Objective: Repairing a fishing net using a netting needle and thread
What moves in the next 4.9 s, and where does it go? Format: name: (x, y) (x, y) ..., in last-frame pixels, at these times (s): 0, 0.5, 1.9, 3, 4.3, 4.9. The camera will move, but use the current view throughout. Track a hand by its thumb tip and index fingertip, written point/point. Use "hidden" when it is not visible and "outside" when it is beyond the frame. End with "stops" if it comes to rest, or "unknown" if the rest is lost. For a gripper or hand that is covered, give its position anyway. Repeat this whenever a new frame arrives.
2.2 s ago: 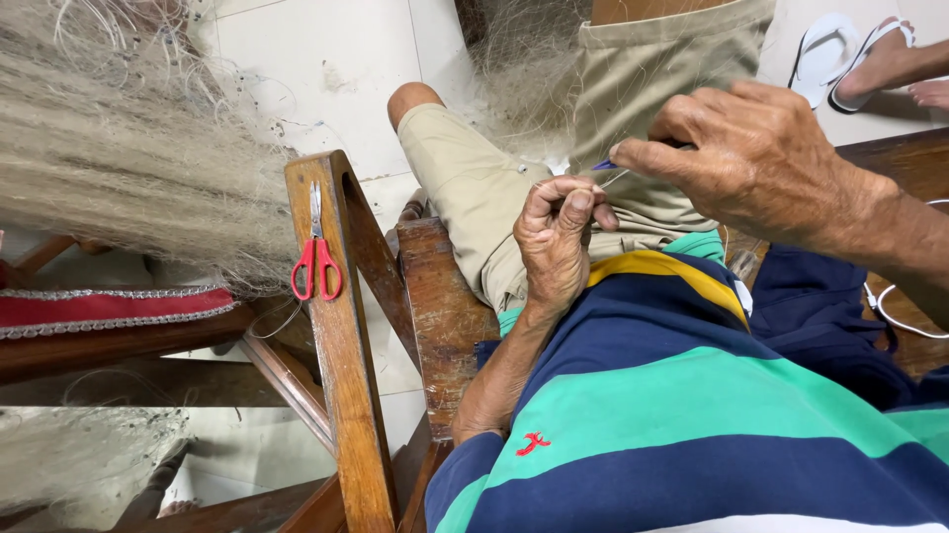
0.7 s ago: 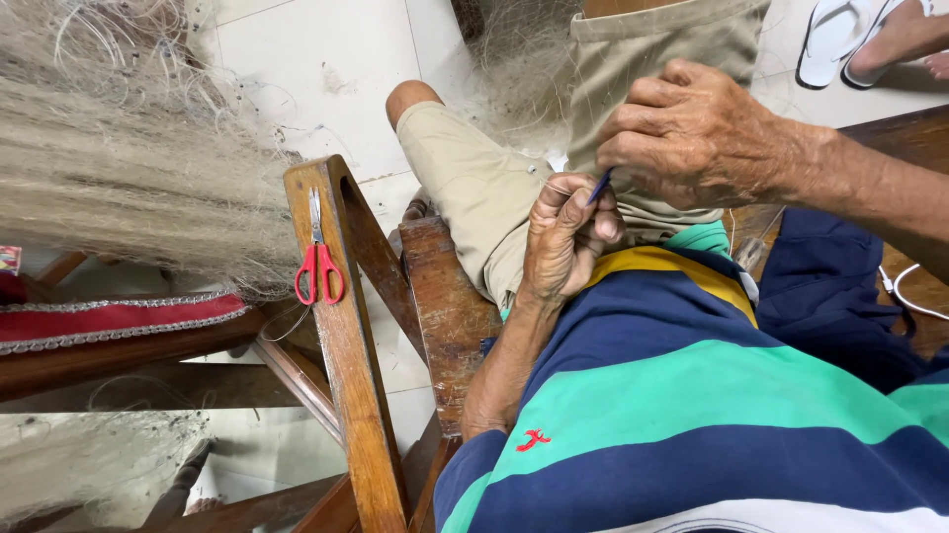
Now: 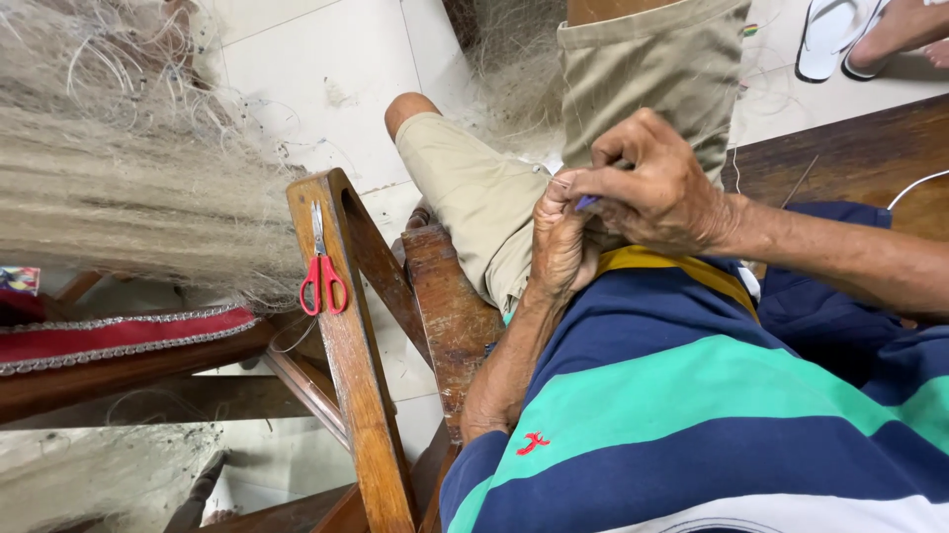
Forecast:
blue netting needle: (589, 201) (594, 303) (644, 247) (636, 157) (649, 137) (676, 169)
pale net thread: hidden (654, 166) (636, 157) hidden (593, 185) (609, 175)
left hand: (594, 185)/(592, 181) (598, 192)/(602, 187) (559, 183)/(581, 182) (574, 187)/(594, 170) (603, 208)/(582, 175) (565, 184)/(583, 173)
right hand: (584, 204)/(572, 195) (595, 338)/(568, 342) (610, 272)/(608, 216) (597, 162)/(586, 153) (611, 134)/(618, 152) (634, 164)/(629, 148)

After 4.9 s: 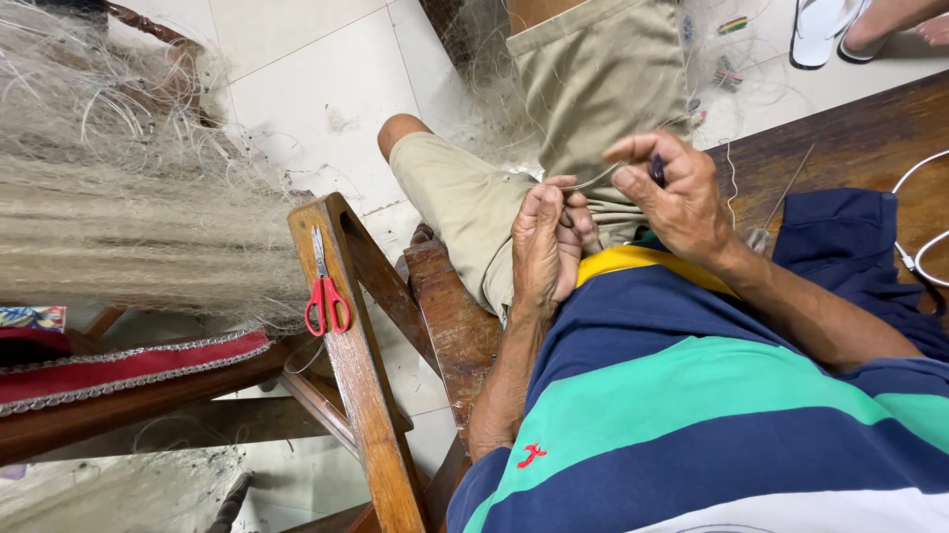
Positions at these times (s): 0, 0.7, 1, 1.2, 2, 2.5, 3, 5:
red-handled scissors: (323, 286) (323, 286) (323, 286) (323, 287) (299, 297) (516, 261) (539, 251) (319, 261)
blue netting needle: (657, 169) (627, 252) (666, 223) (685, 208) (716, 188) (654, 162) (569, 160) hidden
pale net thread: (593, 179) (594, 161) (607, 177) (598, 178) (615, 171) (586, 162) (530, 153) (596, 127)
left hand: (552, 190)/(569, 178) (531, 177)/(547, 164) (459, 257)/(454, 237) (313, 318)/(303, 302) (306, 317)/(299, 298) (526, 308)/(541, 257) (533, 299)/(575, 248) (335, 279)/(317, 270)
right hand: (614, 166)/(609, 151) (595, 249)/(585, 251) (622, 216)/(620, 220) (630, 199)/(626, 200) (667, 175)/(664, 182) (610, 148)/(618, 142) (537, 131)/(550, 129) (772, 105)/(736, 85)

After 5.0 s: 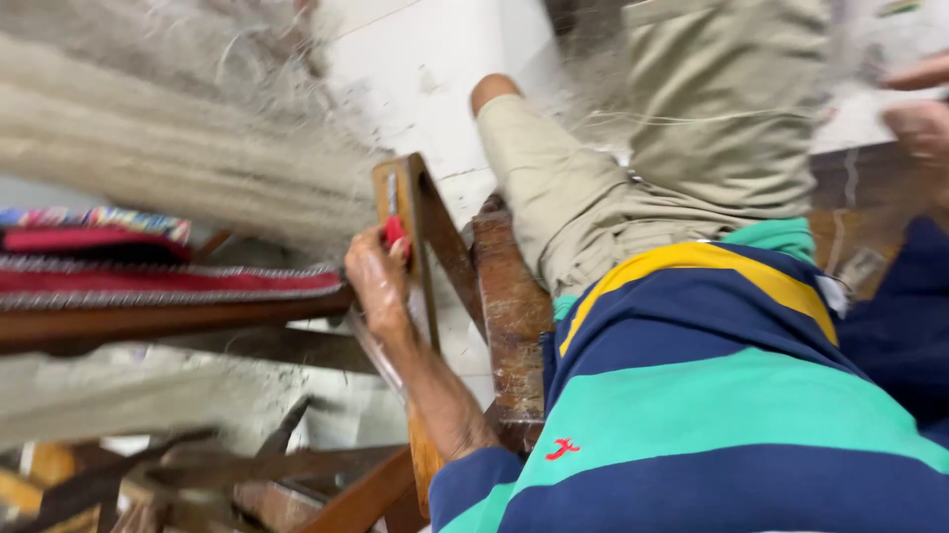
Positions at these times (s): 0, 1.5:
red-handled scissors: (393, 222) (416, 257)
pale net thread: (697, 118) (733, 139)
left hand: (405, 241)/(390, 230) (618, 225)/(623, 204)
right hand: (926, 113)/(884, 85) outside/(885, 448)

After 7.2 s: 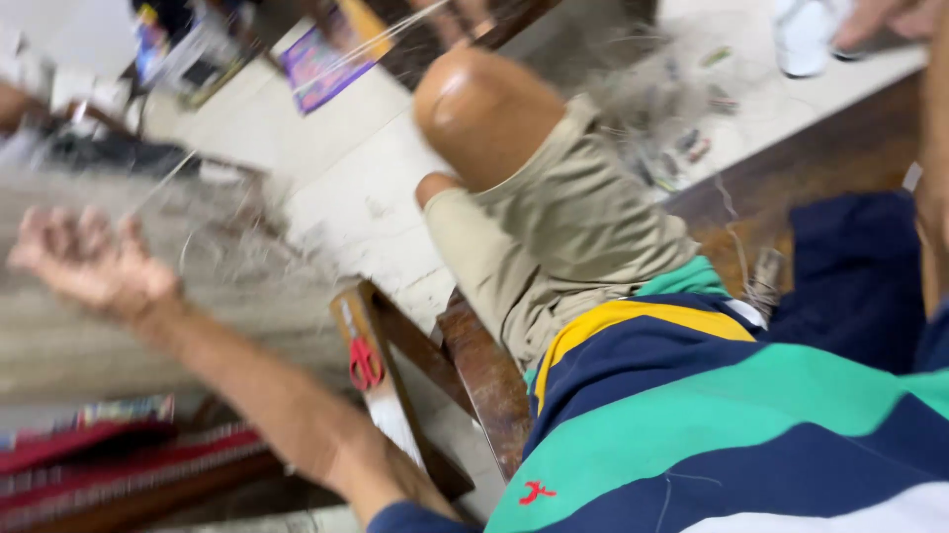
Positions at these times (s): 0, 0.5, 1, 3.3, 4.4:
pale net thread: (348, 56) hidden hidden hidden (539, 228)
left hand: (16, 260)/(35, 223) (12, 247)/(17, 208) (27, 283)/(20, 221) (259, 147)/(258, 142) (394, 272)/(394, 261)

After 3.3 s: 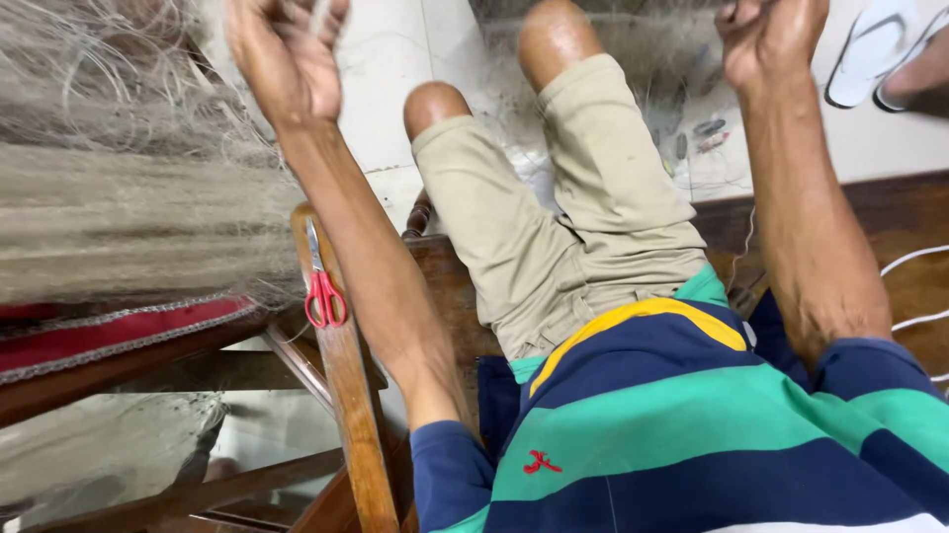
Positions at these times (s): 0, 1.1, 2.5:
pale net thread: hidden (578, 216) (658, 269)
left hand: outside (399, 207)/(400, 189) (546, 299)/(554, 287)
right hand: outside (761, 150)/(751, 135) (786, 205)/(775, 204)

